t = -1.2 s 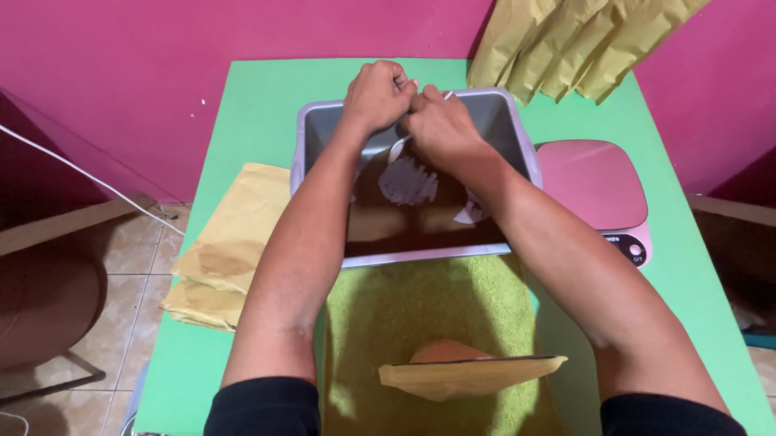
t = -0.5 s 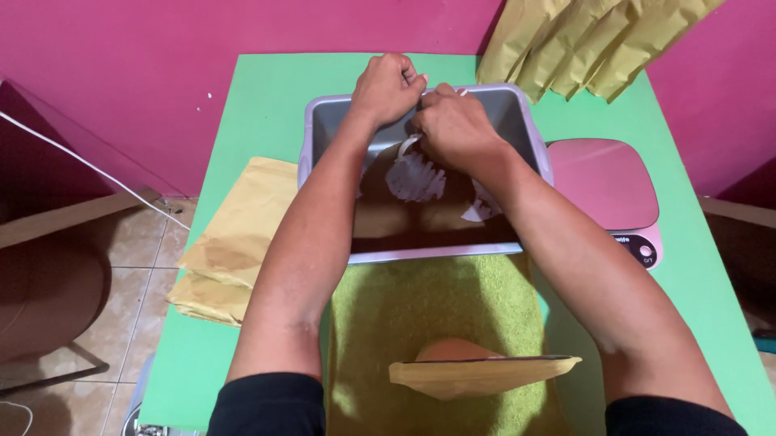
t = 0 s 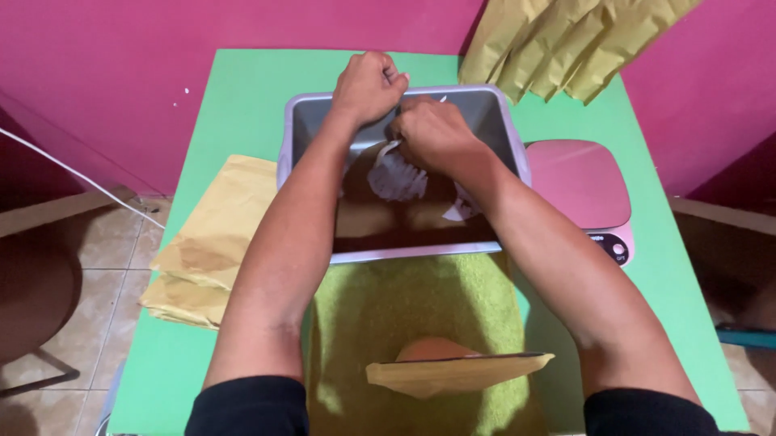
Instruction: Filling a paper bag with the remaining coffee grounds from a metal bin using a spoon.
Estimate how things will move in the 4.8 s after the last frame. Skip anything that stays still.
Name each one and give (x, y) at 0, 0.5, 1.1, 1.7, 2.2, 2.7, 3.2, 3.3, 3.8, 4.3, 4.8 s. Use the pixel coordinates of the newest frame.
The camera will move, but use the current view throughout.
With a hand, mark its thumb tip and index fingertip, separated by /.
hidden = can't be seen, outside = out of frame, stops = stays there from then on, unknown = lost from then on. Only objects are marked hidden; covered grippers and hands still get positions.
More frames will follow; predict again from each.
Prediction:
small metal spoon: (401, 137) (402, 141) (401, 145) (401, 140) (409, 135) (413, 137) (435, 143) (429, 138) (424, 137) (434, 159) (418, 155)
right hand: (409, 141)/(399, 146) (410, 144)/(405, 147) (409, 147)/(399, 152) (407, 140)/(405, 148) (407, 135)/(414, 145) (420, 134)/(426, 141) (441, 125)/(443, 129) (418, 137)/(439, 129) (425, 128)/(430, 133) (433, 151)/(443, 151) (427, 147)/(429, 152)

